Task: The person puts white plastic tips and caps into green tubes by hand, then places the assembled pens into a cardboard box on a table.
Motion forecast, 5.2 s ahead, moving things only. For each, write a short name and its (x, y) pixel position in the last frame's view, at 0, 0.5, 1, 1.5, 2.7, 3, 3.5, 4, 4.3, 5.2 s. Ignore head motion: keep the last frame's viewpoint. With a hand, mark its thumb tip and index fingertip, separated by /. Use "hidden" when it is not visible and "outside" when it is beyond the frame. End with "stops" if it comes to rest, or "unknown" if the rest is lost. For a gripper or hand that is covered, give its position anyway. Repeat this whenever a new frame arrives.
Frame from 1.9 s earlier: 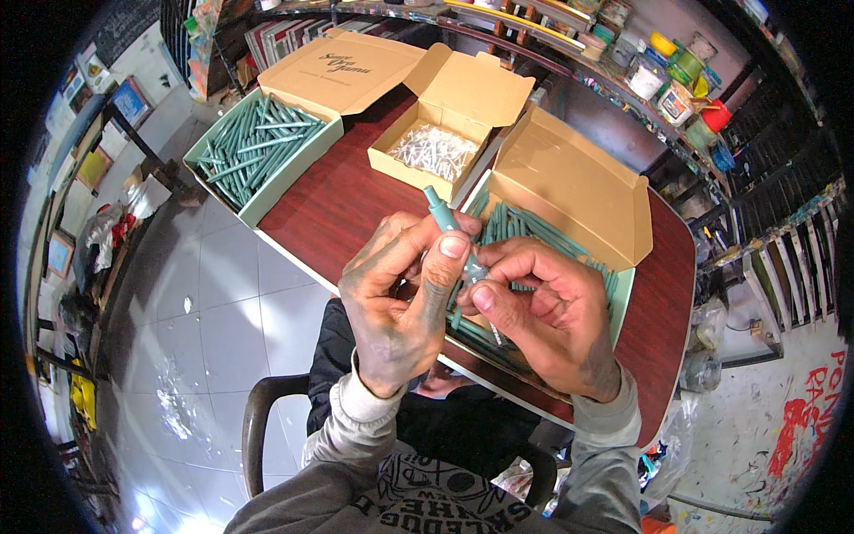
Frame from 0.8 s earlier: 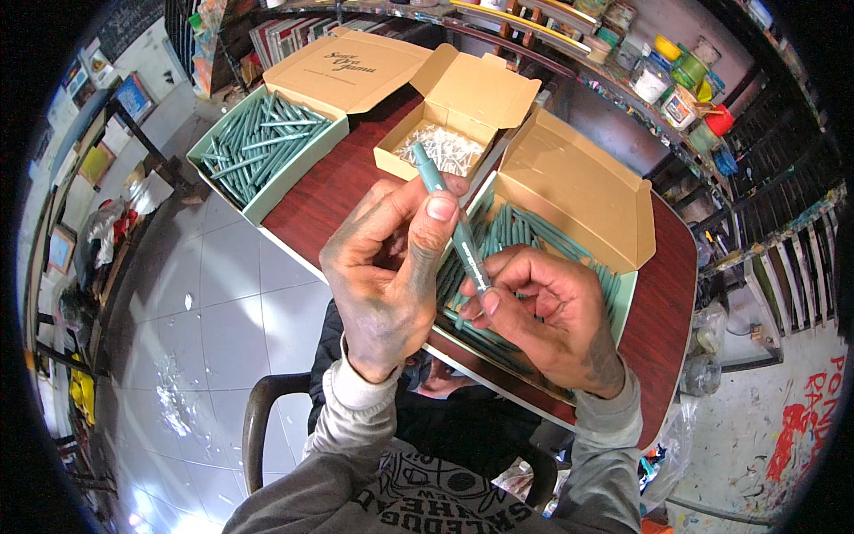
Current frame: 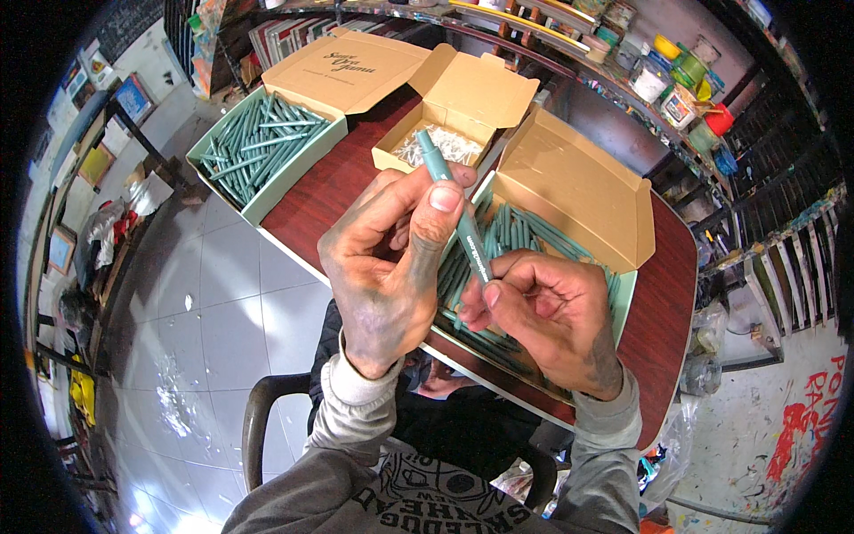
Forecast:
green pen: (456, 214) (460, 214) (460, 210) (460, 207) (448, 202) (433, 190) (442, 201) (435, 204) (434, 206) (428, 192)
clear plastic pen sleeve: (491, 291) (491, 284) (492, 283) (493, 274) (488, 264) (480, 267) (491, 267) (490, 279) (492, 285) (495, 289)
left hand: (455, 191)/(455, 171) (484, 250)/(475, 223) (482, 235)/(471, 211) (484, 235)/(474, 210) (472, 224)/(464, 198) (460, 217)/(454, 191) (471, 227)/(454, 197) (468, 236)/(453, 195) (467, 249)/(451, 205) (459, 228)/(445, 182)
right hand: (492, 291)/(478, 295) (492, 299)/(483, 303) (496, 299)/(486, 297) (487, 291)/(494, 279) (492, 278)/(490, 287) (492, 285)/(486, 290) (499, 289)/(491, 289) (494, 303)/(490, 298) (497, 306)/(493, 300) (495, 294)/(503, 296)

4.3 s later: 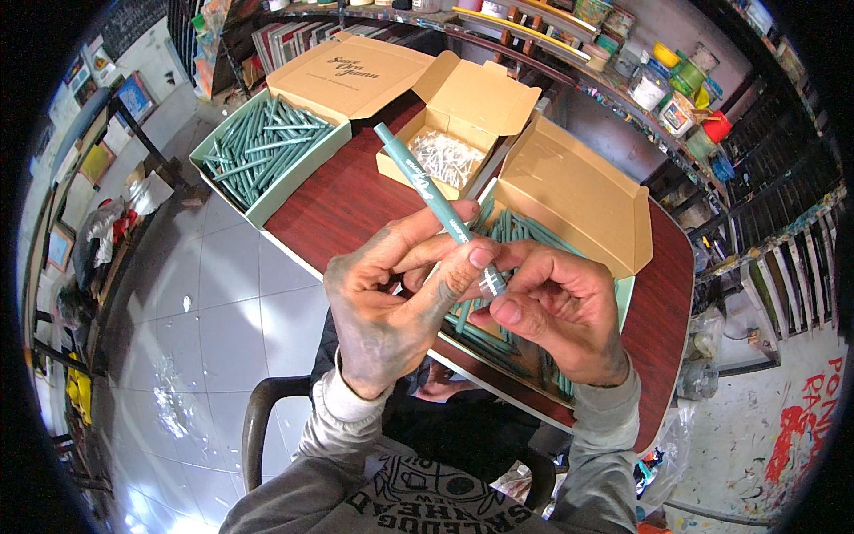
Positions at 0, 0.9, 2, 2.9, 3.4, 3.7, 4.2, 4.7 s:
green pen: (442, 211) (436, 198) (490, 241) (497, 229) (495, 230) (498, 235) (509, 228) (489, 223)
clear plastic pen sleeve: (496, 287) (500, 291) (513, 323) (527, 319) (527, 325) (526, 327) (531, 317) (515, 317)
left hand: (474, 253)/(457, 210) (466, 232)/(453, 188) (495, 261)/(496, 234) (510, 245)/(510, 232) (504, 238)/(506, 232) (502, 242)/(505, 235) (518, 237)/(518, 237) (487, 216)/(497, 209)
right hand: (502, 308)/(497, 302) (499, 296)/(507, 299) (518, 297)/(514, 265) (534, 273)/(525, 253) (530, 278)/(526, 254) (527, 277)/(527, 257) (528, 260)/(540, 252) (541, 356)/(549, 260)

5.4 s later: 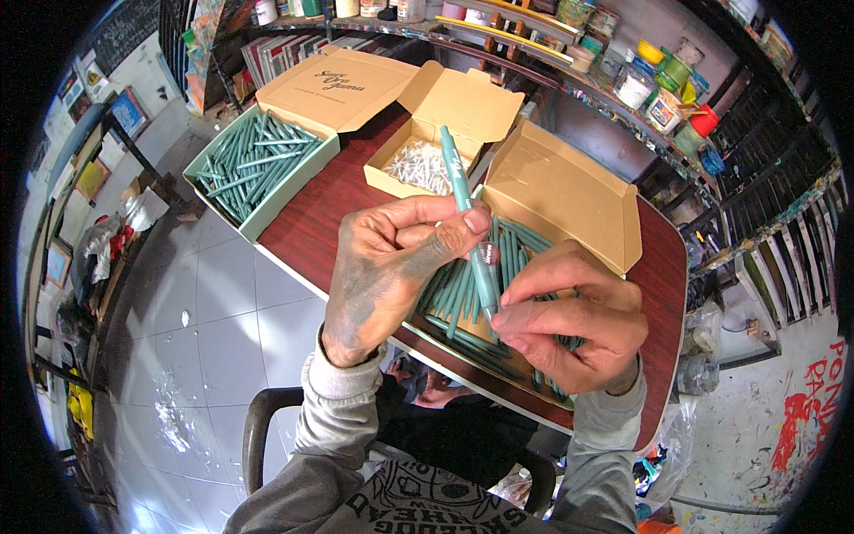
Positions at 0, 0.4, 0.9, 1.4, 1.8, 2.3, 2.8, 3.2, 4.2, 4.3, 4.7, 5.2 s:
green pen: (470, 224) (467, 211) (471, 209) (471, 205) (511, 224) (494, 191) (488, 193) (452, 206) (466, 207) (452, 207) (473, 214) (481, 279)
clear plastic pen sleeve: (491, 310) (494, 310) (498, 312) (509, 292) hidden hidden hidden hidden hidden hidden hidden hidden
left hand: (472, 221)/(479, 216) (475, 222)/(481, 213) (482, 226)/(487, 210) (496, 242)/(499, 215) (529, 260)/(533, 227) (519, 214)/(515, 196) (525, 258)/(521, 207) (494, 245)/(487, 223) (499, 242)/(496, 216) (459, 205)/(460, 187) (342, 166)/(368, 145) (304, 278)/(329, 224)
right hand: (516, 328)/(509, 319) (510, 342)/(506, 330) (515, 351)/(511, 343) (578, 251)/(592, 256) (534, 275)/(518, 275) (509, 277)/(518, 281) (508, 283)/(487, 281) (489, 299)/(472, 281) (514, 292)/(505, 276) (505, 296)/(501, 295) (529, 268)/(529, 251) (562, 303)/(545, 281)

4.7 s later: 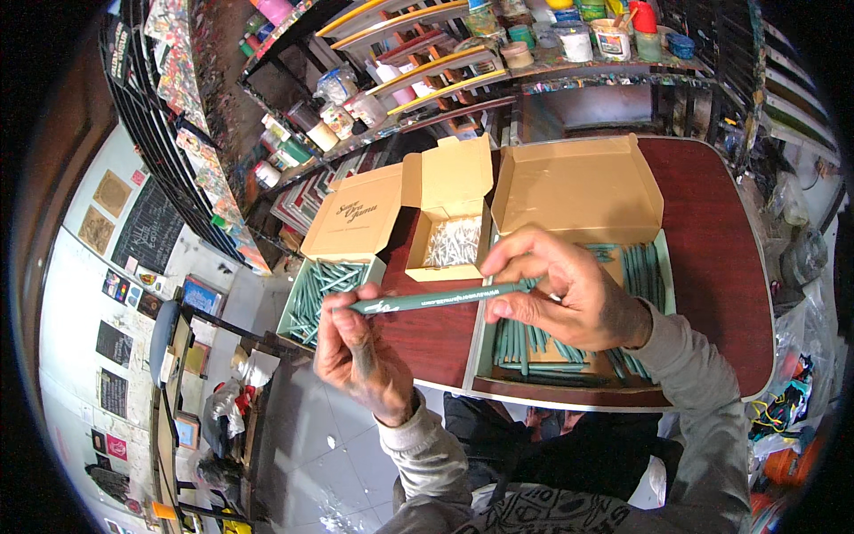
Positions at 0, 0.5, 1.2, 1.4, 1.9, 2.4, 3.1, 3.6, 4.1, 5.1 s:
green pen: (434, 299) (440, 346) (473, 328) (442, 340) (435, 319) (477, 321) (494, 323) (488, 319) (485, 317) (481, 357)
left hand: (338, 318)/(352, 292) (336, 385)/(344, 352) (387, 361)/(436, 349) (362, 384)/(420, 320) (429, 333)/(417, 306) (495, 338)/(474, 316) (502, 353)/(483, 324) (496, 340)/(478, 316) (499, 343)/(474, 315) (475, 339)/(482, 319)
right hand: (500, 311)/(499, 296) (518, 331)/(500, 320) (515, 314)/(503, 284) (523, 291)/(507, 281) (522, 284)/(509, 288) (511, 329)/(505, 307) (507, 327)/(509, 314) (507, 328)/(504, 306) (506, 323)/(505, 311) (508, 317)/(491, 300)

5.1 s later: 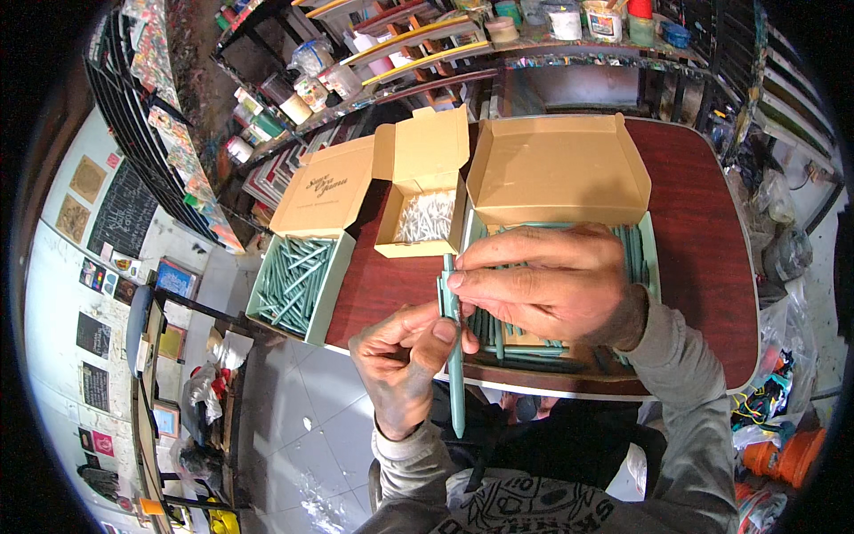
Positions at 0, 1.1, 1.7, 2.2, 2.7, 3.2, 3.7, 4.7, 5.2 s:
green pen: (454, 344) (469, 337) (458, 329) (434, 323) (398, 309) (389, 308) hidden hidden hidden
clear plastic pen sleeve: (458, 407) (491, 396) (488, 384) (479, 379) (451, 367) (452, 377) hidden hidden hidden
left hand: (447, 323)/(454, 301) (452, 297)/(460, 282) (432, 294)/(445, 282) (394, 285)/(415, 274) (351, 277)/(369, 263) (335, 266)/(353, 253) (249, 264)/(253, 250) (349, 353)/(314, 320) (476, 463)/(441, 417)
right hand: (483, 300)/(465, 281) (491, 329)/(476, 309) (484, 336)/(471, 316) (476, 361)/(480, 341) (474, 391)/(468, 369) (480, 412)/(472, 388) (546, 413)/(545, 392) (703, 472)/(722, 463) (570, 468)/(595, 425)

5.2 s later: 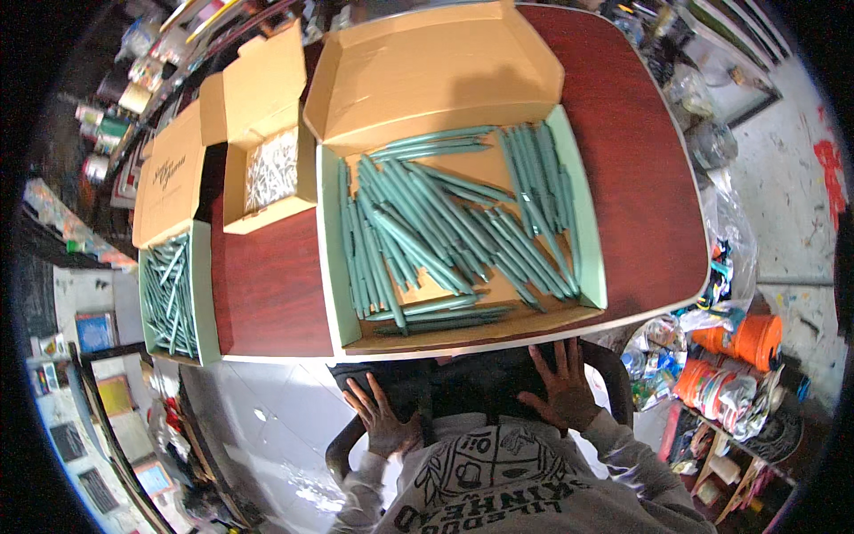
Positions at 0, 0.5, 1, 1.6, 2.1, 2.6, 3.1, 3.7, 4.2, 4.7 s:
green pen: hidden hidden hidden (360, 250) (296, 269) (211, 279) (169, 207) (214, 174) (239, 164) (150, 127)
clear plastic pen sleeve: hidden hidden hidden hidden hidden hidden (225, 150) (215, 104) (200, 75) (192, 79)
left hand: (424, 413)/(370, 378) (417, 409)/(375, 369) (397, 442)/(407, 403) (346, 240)/(377, 236) (237, 267)/(274, 248) (190, 269)/(209, 235) (181, 174)/(187, 158) (241, 144)/(229, 134) (241, 152)/(232, 151) (178, 56)/(197, 45)
right hand: (523, 399)/(536, 349) (506, 393)/(533, 330) (468, 332)/(475, 308) (434, 290)/(433, 265) (389, 256)/(396, 261) (300, 167)/(305, 147) (231, 145)/(235, 140) (221, 109)/(223, 109) (208, 73)/(205, 81) (207, 72)/(221, 62)

